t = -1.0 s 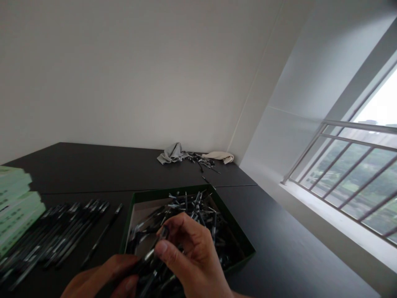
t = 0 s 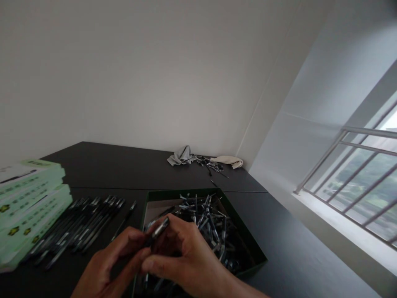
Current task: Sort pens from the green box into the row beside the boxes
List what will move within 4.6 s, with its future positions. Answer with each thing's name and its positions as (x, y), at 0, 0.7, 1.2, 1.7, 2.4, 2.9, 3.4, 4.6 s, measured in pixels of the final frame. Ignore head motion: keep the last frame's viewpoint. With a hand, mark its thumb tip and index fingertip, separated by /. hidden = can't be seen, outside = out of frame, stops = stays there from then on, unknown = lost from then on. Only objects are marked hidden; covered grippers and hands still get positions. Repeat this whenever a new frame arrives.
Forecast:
right hand: (146, 264)/(150, 245) (157, 237)/(152, 229) (160, 254)/(150, 251) (163, 296)/(154, 280) (176, 271)/(159, 240) (195, 223)/(193, 221) (179, 247)/(173, 245) (184, 237)/(177, 218)

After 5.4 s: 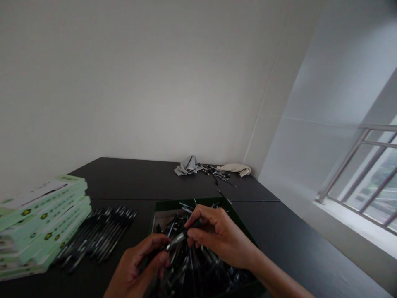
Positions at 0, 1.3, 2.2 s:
pen barrel with black grip: (169, 246) (137, 222) (109, 230)
left hand: (167, 251)/(173, 247) (136, 230)/(142, 222) (126, 227)/(125, 252)

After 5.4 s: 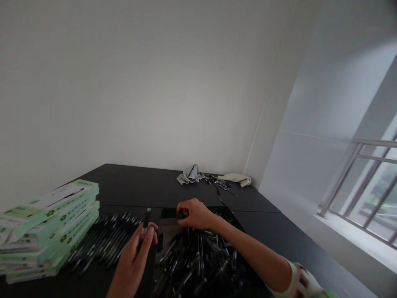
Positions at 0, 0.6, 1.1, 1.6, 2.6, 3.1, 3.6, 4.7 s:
pen barrel with black grip: (145, 228) (165, 239) (182, 250) (150, 214) (134, 213) stops
thin pen refill: (172, 219) (213, 219) (202, 226) (164, 227) (145, 235) stops
clear pen part: hidden hidden hidden hidden (177, 208) hidden hidden (187, 207)
left hand: (155, 229)/(155, 236) (174, 247)/(183, 242) (195, 243)/(199, 225) (158, 216)/(162, 223) (142, 212)/(146, 215) stops
right hand: (180, 223)/(179, 218) (223, 212)/(224, 211) (221, 218)/(221, 222) (187, 231)/(178, 234) (177, 216)/(176, 224) (182, 243)/(179, 245) (177, 251)/(172, 250) (183, 204)/(184, 211)

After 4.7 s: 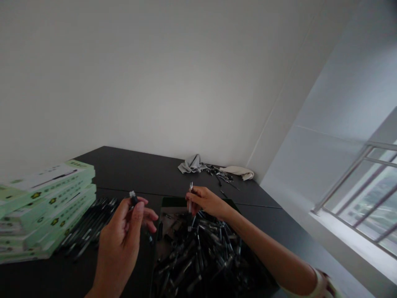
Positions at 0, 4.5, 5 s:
pen barrel with black grip: (133, 202) (140, 203) (142, 203)
thin pen refill: (147, 232) (150, 234) (160, 233)
left hand: (142, 203)/(146, 205) (149, 206)/(149, 208) (150, 207)/(151, 209)

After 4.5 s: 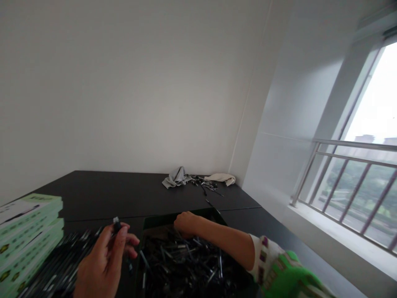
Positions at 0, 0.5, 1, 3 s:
pen barrel with black grip: (117, 228) (119, 229) (134, 232) (149, 273)
thin pen refill: (128, 260) (140, 257) (144, 259) hidden
thin pen refill: hidden (181, 234) (195, 210) (191, 216)
left hand: (126, 230)/(128, 232) (128, 231)/(130, 233) (140, 239)/(142, 236) (161, 269)/(157, 291)

